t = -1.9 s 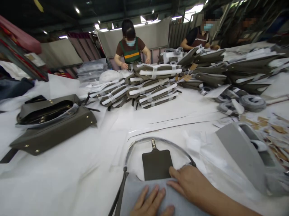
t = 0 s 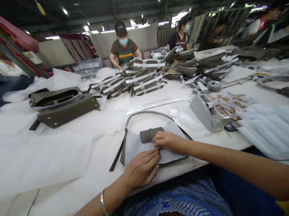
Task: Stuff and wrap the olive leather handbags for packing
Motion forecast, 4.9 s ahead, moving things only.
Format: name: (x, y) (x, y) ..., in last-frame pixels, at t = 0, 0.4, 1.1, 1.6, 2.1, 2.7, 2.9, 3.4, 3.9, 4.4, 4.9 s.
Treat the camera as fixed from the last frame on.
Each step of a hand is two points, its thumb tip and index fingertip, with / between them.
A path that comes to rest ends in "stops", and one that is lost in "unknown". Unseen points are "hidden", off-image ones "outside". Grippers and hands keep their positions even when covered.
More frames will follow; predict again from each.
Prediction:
left hand: (157, 168)/(163, 157) (158, 170)/(162, 157) (155, 169)/(161, 156) (155, 169)/(161, 157) (156, 170)/(161, 157) (153, 155)/(154, 145) (154, 155)/(154, 148) (156, 154)/(158, 152) (156, 157)/(158, 153) (158, 151)/(155, 151) (156, 148)/(155, 148)
right hand: (155, 147)/(154, 150) (154, 147)/(154, 150) (157, 142)/(151, 143) (155, 143)/(152, 147) (156, 143)/(153, 149) (156, 146)/(152, 149) (157, 144)/(152, 148) (158, 147)/(152, 150) (158, 147)/(153, 150) (159, 148)/(153, 149) (160, 153)/(154, 150)

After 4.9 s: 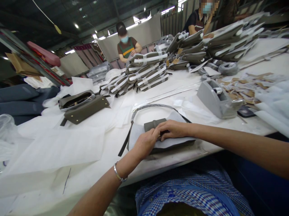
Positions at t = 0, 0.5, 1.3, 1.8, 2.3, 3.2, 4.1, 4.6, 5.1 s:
left hand: (158, 136)/(157, 136) (156, 134)/(156, 136) (157, 136)/(159, 136) (158, 146)/(162, 141) (158, 146)/(162, 142) (157, 146)/(161, 143) stops
right hand: (161, 140)/(156, 138) (159, 139)/(155, 135) (159, 140)/(158, 139) (159, 138)/(160, 139) (158, 133)/(157, 135) (159, 138)/(161, 140) (155, 137)/(158, 138) (157, 131)/(157, 133) (161, 129)/(161, 133)

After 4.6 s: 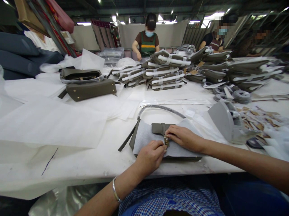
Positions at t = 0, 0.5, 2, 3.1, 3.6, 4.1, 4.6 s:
right hand: (168, 136)/(167, 138) (171, 135)/(170, 138) (167, 137)/(168, 139) (168, 137)/(170, 138) (173, 143)/(174, 144) (167, 136)/(166, 140) (166, 140)/(167, 143)

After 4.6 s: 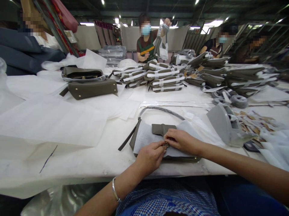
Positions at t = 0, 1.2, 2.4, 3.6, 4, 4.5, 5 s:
left hand: (164, 152)/(169, 148) (165, 152)/(169, 149) (166, 152)/(169, 148) (167, 137)/(163, 140) (168, 140)/(165, 142) (172, 152)/(162, 158) (170, 148)/(170, 145)
right hand: (166, 141)/(167, 143) (176, 151)/(178, 155) (238, 185)/(240, 190) (172, 153)/(166, 141) (171, 153)/(166, 141) (172, 153)/(167, 142) (173, 150)/(165, 141)

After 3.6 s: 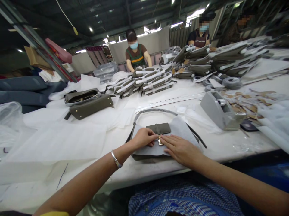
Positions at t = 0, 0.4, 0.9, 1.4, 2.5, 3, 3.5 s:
left hand: (159, 136)/(157, 140) (160, 138)/(159, 141) (157, 149)/(152, 156) (161, 145)/(162, 142) (162, 145)/(156, 141) (161, 144)/(160, 138) (160, 158)/(164, 144)
right hand: (165, 150)/(159, 140) (165, 150)/(160, 140) (166, 150)/(160, 140) (165, 147)/(158, 139) (160, 140)/(160, 142) (172, 155)/(161, 144) (176, 159)/(164, 142)

